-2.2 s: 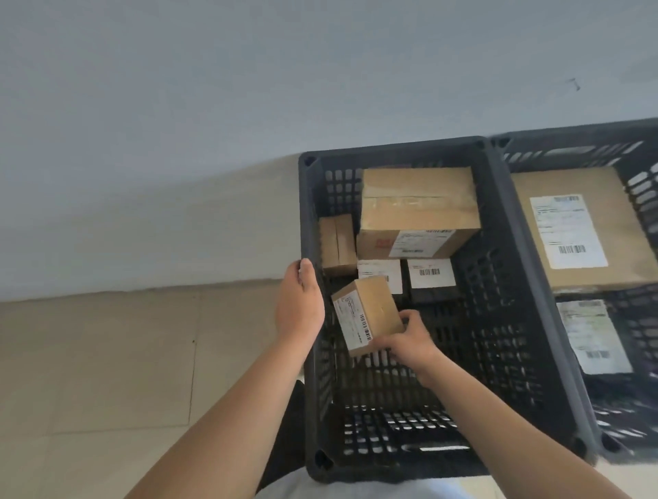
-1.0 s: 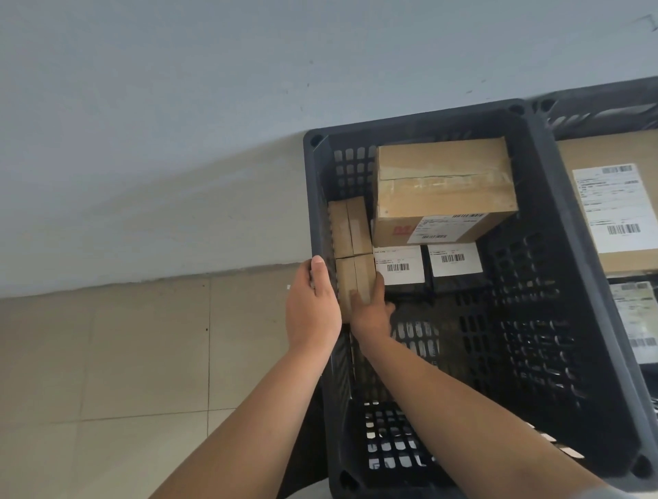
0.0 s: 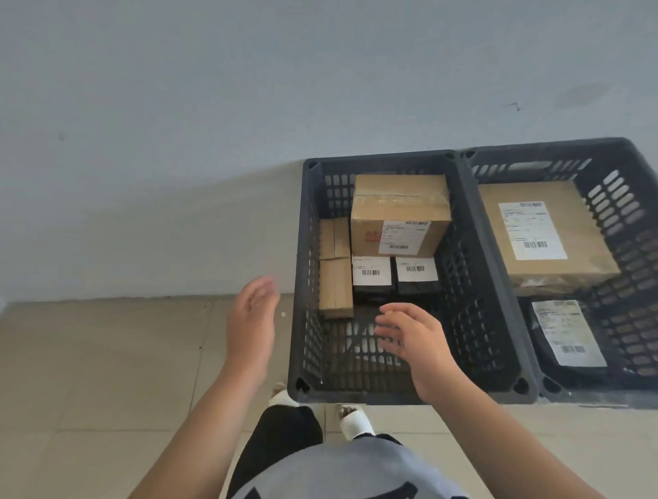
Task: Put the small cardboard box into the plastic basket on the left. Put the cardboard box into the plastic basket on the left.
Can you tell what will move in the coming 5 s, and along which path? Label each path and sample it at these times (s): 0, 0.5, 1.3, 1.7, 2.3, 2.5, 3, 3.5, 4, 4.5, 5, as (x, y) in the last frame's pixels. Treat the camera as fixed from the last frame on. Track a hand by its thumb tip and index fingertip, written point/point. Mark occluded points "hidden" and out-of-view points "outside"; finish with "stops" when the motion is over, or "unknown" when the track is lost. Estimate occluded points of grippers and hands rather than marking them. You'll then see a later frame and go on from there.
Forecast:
left hand: (273, 292)/(273, 278) (330, 418)/(349, 413) outside outside outside outside outside outside outside outside outside
right hand: (387, 317)/(379, 311) (397, 427)/(387, 420) outside outside outside outside outside outside outside outside outside

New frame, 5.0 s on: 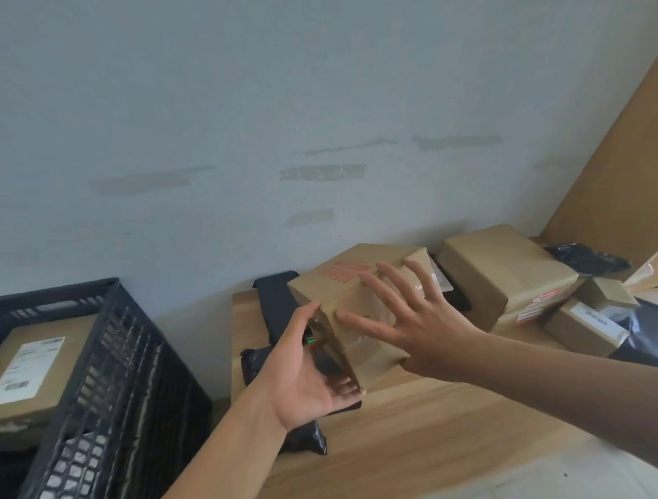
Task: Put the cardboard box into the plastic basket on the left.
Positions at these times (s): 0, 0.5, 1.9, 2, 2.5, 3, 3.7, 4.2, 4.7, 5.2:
cardboard box with red MAKEUP print: (362, 309) (326, 342) (240, 418) (236, 380) (266, 373) (272, 351) (256, 341) (246, 452) outside outside
left hand: (333, 305)/(352, 326) (156, 390)/(177, 334) (108, 478)/(104, 373) (60, 454)/(88, 381) (87, 475)/(134, 407) (190, 470)/(118, 406) (145, 433)/(123, 402) outside/(112, 497) outside unknown
right hand: (413, 361)/(341, 299) (356, 364)/(360, 318) (260, 427)/(290, 318) (276, 424)/(331, 328) (292, 448)/(298, 378) (319, 391)/(317, 338) (298, 338)/(282, 319) (289, 396)/(251, 387) outside outside

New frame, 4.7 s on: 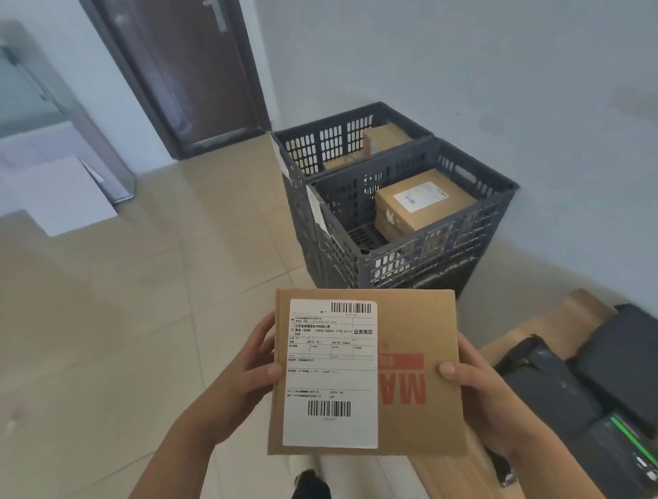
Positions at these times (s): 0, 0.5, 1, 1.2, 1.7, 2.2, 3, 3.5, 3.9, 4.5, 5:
cardboard box with red MAKEUP print: (366, 371) (239, 283) (226, 223) (229, 185) (243, 140) (270, 117) (279, 114) (311, 115) (329, 141) (348, 139) (356, 144)
left hand: (295, 373)/(296, 313) (175, 285)/(201, 249) (175, 219)/(197, 201) (185, 183)/(199, 165) (210, 132)/(223, 124) (252, 103)/(275, 99) (268, 92)/(297, 100) (302, 104)/(311, 103) (317, 133)/(325, 128) (340, 133)/(346, 132) (347, 137)/(353, 134)
right hand: (432, 369)/(418, 317) (276, 274)/(294, 236) (261, 217)/(275, 193) (261, 180)/(274, 163) (265, 134)/(284, 130) (279, 116)/(306, 117) (283, 117)/(308, 120) (310, 119)/(332, 117) (332, 151)/(349, 144) (350, 142)/(371, 135) (361, 150)/(381, 149)

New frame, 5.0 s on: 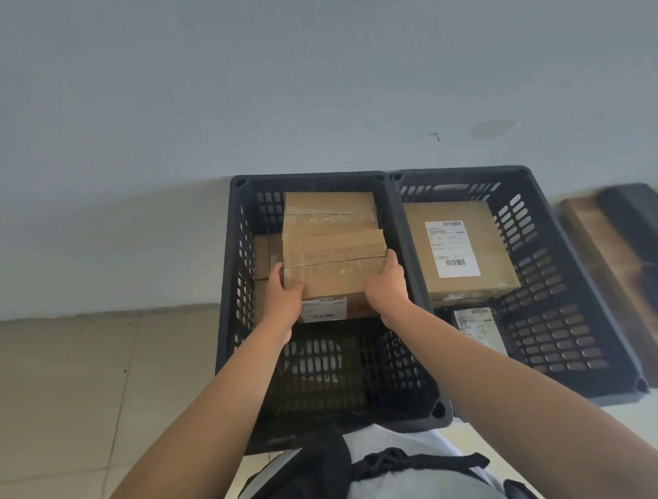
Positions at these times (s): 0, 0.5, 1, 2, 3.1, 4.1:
cardboard box with red MAKEUP print: (334, 273) (334, 273) (331, 278) (333, 277) (340, 361) (340, 348)
left hand: (301, 277)/(284, 260) (302, 284)/(284, 263) (302, 300)/(283, 271) (298, 298)/(290, 277) (304, 363)/(301, 326) (299, 333)/(298, 314)
right hand: (375, 277)/(386, 248) (379, 277)/(388, 251) (376, 295)/(377, 261) (358, 311)/(376, 272) (362, 342)/(374, 311) (366, 334)/(365, 318)

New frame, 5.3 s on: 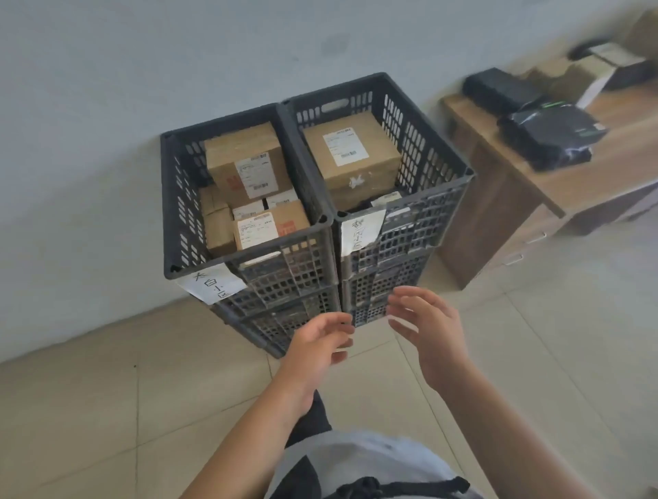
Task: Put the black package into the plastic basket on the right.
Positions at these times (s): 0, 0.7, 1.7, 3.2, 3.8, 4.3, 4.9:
black plastic package with white label: (552, 134) (552, 134) (552, 134) (646, 69) outside outside outside
left hand: (342, 335)/(353, 321) (560, 241)/(579, 234) outside outside/(620, 80) outside outside outside
right hand: (401, 302)/(393, 294) outside outside outside/(657, 81) outside outside outside

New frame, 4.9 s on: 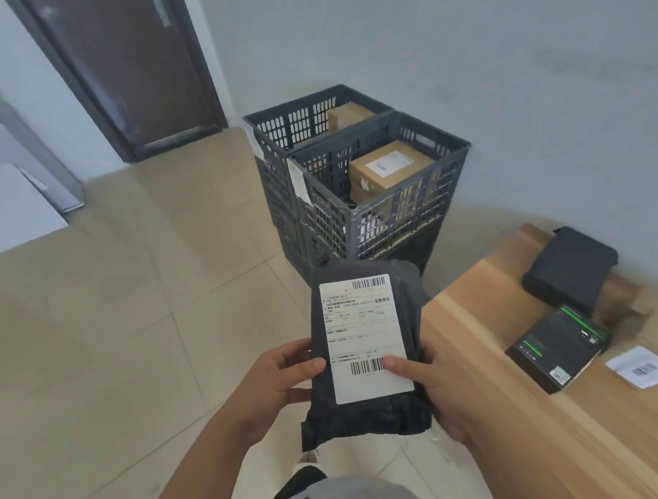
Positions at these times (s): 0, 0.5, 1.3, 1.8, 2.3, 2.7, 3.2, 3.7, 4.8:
black plastic package with white label: (367, 348) (276, 268) (291, 131) (374, 144) (411, 162) stops
left hand: (323, 362)/(329, 341) (239, 281)/(250, 266) (277, 140)/(274, 135) (361, 149)/(365, 143) (398, 167)/(402, 166) (396, 169)/(401, 166) (366, 165)/(377, 156) (357, 173)/(364, 170) (494, 271)/(502, 274)
right hand: (379, 367)/(376, 346) (293, 281)/(302, 274) (345, 140)/(345, 141) (384, 180)/(412, 179) (382, 167)/(411, 178) (381, 168)/(411, 175) (372, 166)/(400, 173) (353, 195)/(369, 195) (462, 350)/(471, 341)

